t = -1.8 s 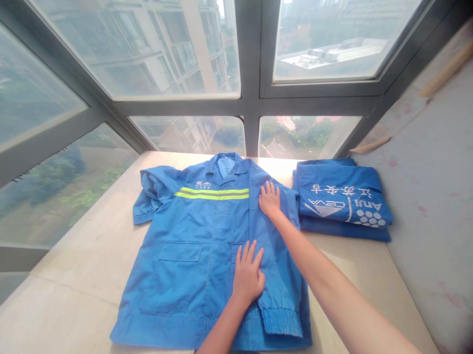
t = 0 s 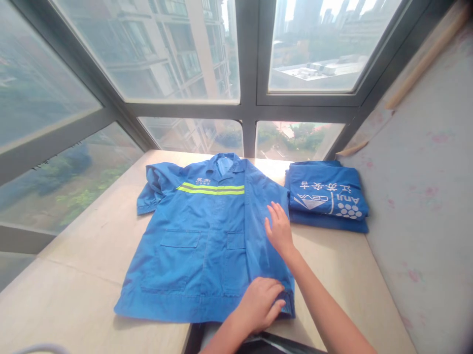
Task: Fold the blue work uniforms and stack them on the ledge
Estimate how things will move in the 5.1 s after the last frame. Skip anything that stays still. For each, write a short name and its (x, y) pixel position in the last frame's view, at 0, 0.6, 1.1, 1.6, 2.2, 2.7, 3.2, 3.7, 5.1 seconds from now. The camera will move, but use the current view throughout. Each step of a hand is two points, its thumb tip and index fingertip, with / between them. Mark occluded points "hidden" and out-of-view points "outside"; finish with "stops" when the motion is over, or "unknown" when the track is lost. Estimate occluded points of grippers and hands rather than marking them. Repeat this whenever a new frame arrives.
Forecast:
blue work jacket with yellow reflective stripes: (211, 231) (213, 237) (214, 230) (210, 230) (213, 234) (213, 231) (201, 236) (202, 237) (234, 234)
left hand: (284, 307)/(289, 294) (193, 237)/(190, 230) (150, 201)/(141, 206) (256, 251)/(258, 250) (300, 300)/(299, 298) (280, 288)/(290, 278) (207, 282)/(207, 272) (210, 284)/(214, 262) (181, 190)/(182, 194)
right hand: (267, 220)/(266, 206) (257, 220)/(256, 209) (258, 220)/(257, 209) (258, 217)/(257, 209) (271, 184)/(273, 180) (272, 175)/(271, 179) (220, 189)/(222, 186) (230, 198)/(229, 191) (256, 206)/(255, 196)

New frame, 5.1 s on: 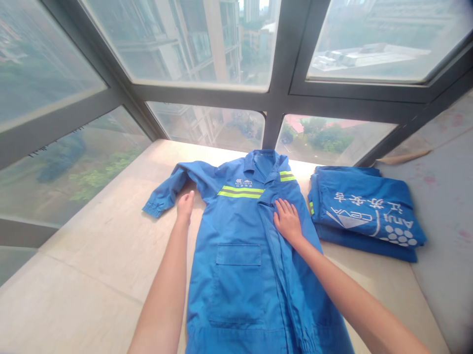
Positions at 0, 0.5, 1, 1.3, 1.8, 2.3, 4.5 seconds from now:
right hand: (277, 214)/(275, 202) (276, 214)/(275, 202) (277, 214)/(275, 202) (276, 214)/(275, 202) (278, 210)/(277, 202) (237, 211)/(238, 208) (215, 301)/(216, 270)

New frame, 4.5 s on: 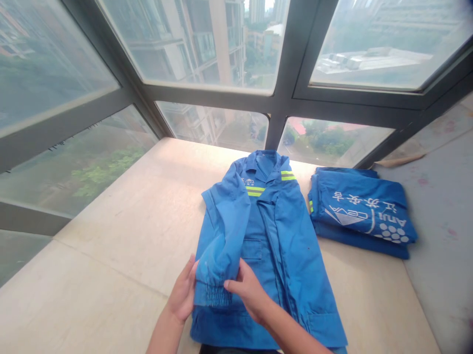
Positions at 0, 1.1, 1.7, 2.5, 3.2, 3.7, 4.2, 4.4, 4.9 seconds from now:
left hand: (203, 256)/(218, 257) (218, 228)/(218, 219) (220, 227)/(212, 215) (207, 196)/(199, 197) (203, 194)/(201, 195) stops
right hand: (222, 283)/(221, 258) (251, 224)/(250, 221) (240, 164)/(243, 164) (243, 170)/(245, 171) (245, 171)/(247, 172) (243, 167)/(245, 167) (232, 169)/(233, 169) (235, 178)/(237, 176) (247, 270)/(251, 259)

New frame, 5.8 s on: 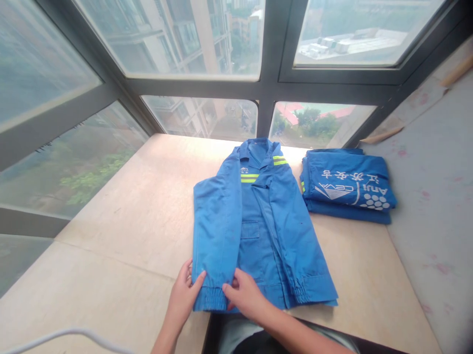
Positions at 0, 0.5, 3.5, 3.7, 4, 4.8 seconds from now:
blue work jacket with yellow reflective stripes: (256, 224) (256, 225) (268, 218) (273, 219) stops
left hand: (204, 270)/(196, 259) (209, 279)/(204, 275) (268, 295)/(281, 268) (282, 299)/(287, 270) (285, 299)/(285, 270) (261, 296)/(274, 269)
right hand: (220, 286)/(219, 279) (230, 294)/(231, 293) unknown

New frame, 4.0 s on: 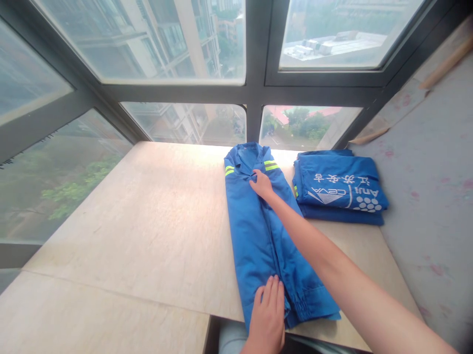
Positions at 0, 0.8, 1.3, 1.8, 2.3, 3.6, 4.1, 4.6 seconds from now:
blue work jacket with yellow reflective stripes: (268, 229) (267, 231) (267, 231) (268, 229) (269, 228) (274, 249) (278, 253) (269, 243)
left hand: (285, 316)/(283, 283) (259, 314)/(271, 283) (267, 314)/(279, 283) (272, 315)/(281, 281) (277, 319)/(286, 294) (257, 342)/(262, 315) (278, 262)/(286, 249) (242, 245)/(246, 242)
right hand: (252, 183)/(252, 173) (255, 184)/(254, 179) (238, 193)/(235, 185) (239, 215)/(236, 202) (261, 240)/(256, 223) (299, 329)/(282, 321) (317, 343)/(296, 336) (271, 232)/(267, 229)

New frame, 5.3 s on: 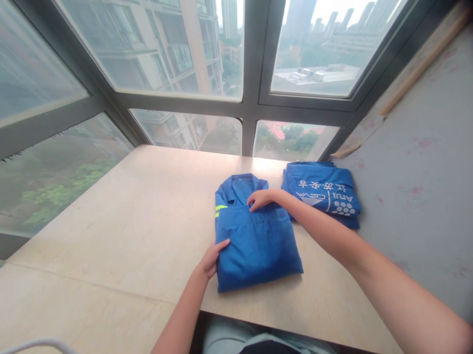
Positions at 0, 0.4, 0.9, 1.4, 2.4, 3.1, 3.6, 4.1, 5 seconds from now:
blue work jacket with yellow reflective stripes: (255, 236) (255, 235) (255, 234) (255, 239) (256, 237) (255, 242) (255, 242) (258, 252) (265, 265)
left hand: (231, 240)/(233, 235) (227, 238)/(231, 235) (226, 235)/(231, 232) (230, 253)/(234, 251) (224, 241)/(231, 243) (225, 282)/(221, 300) (255, 254)/(255, 235) (245, 296)/(246, 268) (224, 304)/(230, 296)
right hand: (251, 206)/(250, 202) (282, 208)/(283, 206) (277, 226)/(269, 219) (283, 241)/(278, 236) (292, 238)/(290, 245) (293, 266)/(297, 262) (261, 250)/(257, 231) (273, 271)/(268, 248) (315, 292)/(306, 276)

